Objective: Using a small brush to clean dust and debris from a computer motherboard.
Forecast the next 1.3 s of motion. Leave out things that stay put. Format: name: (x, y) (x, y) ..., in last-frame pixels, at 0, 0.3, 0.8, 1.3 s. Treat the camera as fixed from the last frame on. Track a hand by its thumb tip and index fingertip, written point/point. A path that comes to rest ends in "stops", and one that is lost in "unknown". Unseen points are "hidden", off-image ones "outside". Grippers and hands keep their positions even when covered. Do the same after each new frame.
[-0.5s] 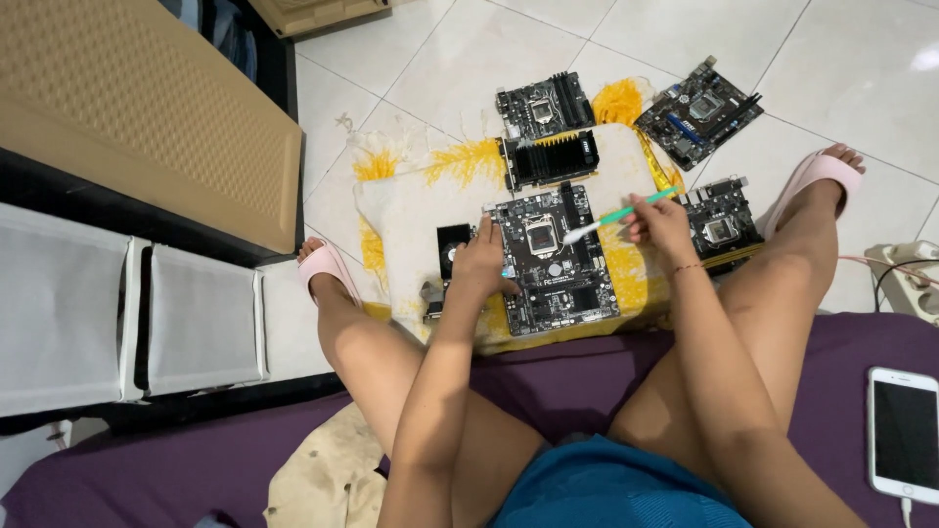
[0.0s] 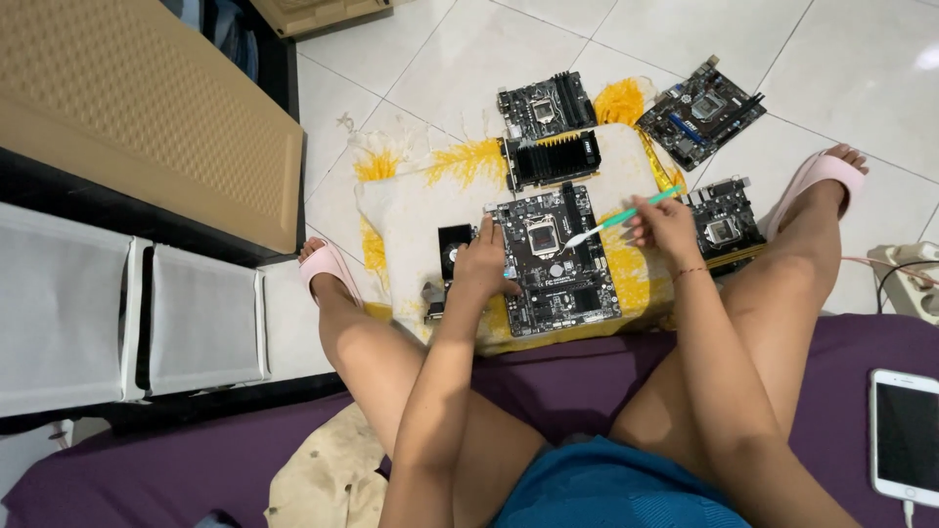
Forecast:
green and white toothbrush: (621, 217) (620, 223) (601, 239) (621, 218)
left hand: (520, 295)/(498, 229) (523, 296)/(498, 228) (543, 296)/(512, 213) (549, 299)/(517, 221)
right hand: (630, 200)/(636, 213) (628, 204)/(631, 214) (606, 223)/(607, 230) (625, 200)/(628, 211)

